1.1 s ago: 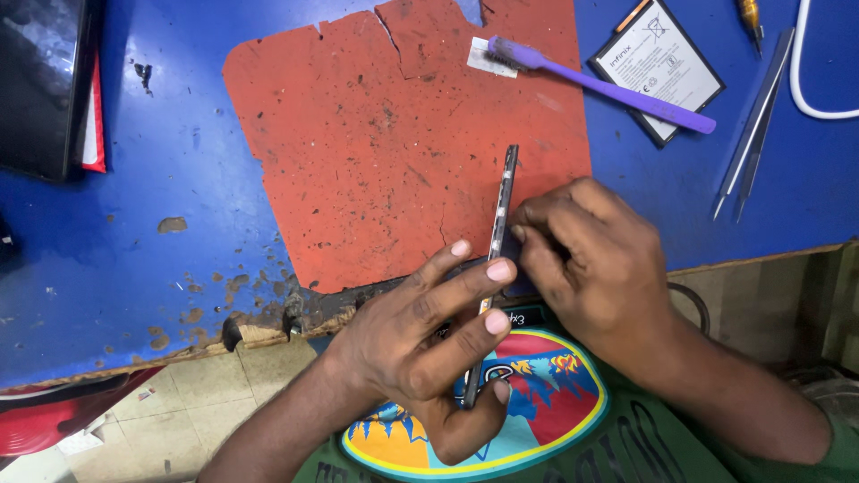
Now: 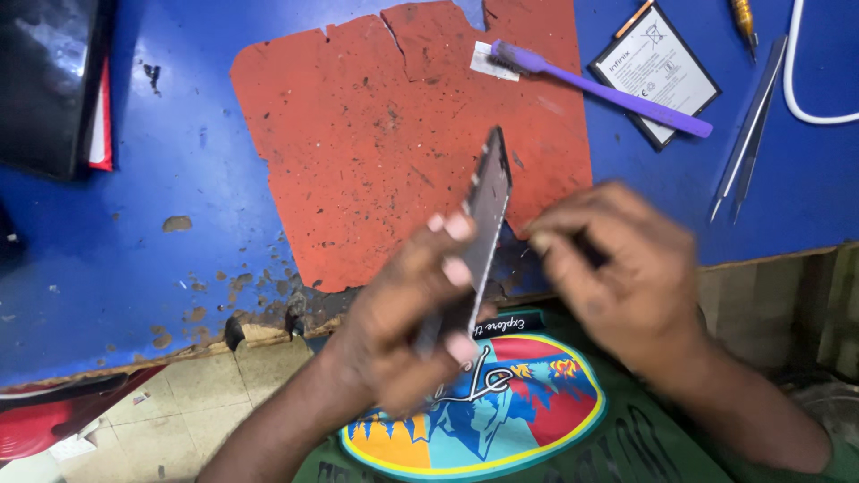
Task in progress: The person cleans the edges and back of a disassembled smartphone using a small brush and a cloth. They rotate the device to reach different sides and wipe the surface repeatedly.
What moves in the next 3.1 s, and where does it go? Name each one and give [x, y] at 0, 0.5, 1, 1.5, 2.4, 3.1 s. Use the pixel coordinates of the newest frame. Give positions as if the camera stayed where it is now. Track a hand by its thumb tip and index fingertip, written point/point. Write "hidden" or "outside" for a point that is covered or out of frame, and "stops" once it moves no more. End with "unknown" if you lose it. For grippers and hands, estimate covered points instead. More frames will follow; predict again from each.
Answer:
disassembled smartphone: [474, 255] [400, 149] [441, 122] [444, 140] [446, 138] [438, 135]
purple toothbrush: [600, 91] [600, 91] [600, 91] [600, 91] [600, 91] [590, 66]
left hand: [476, 332]/[454, 291] [402, 166]/[366, 29] [463, 74]/outside [457, 106]/outside [464, 104]/outside [452, 101]/outside
right hand: [545, 235]/[541, 225] [513, 183]/[508, 169] [484, 150]/[483, 137] [485, 201]/[479, 184] [501, 169]/[491, 155] [489, 91]/[477, 76]

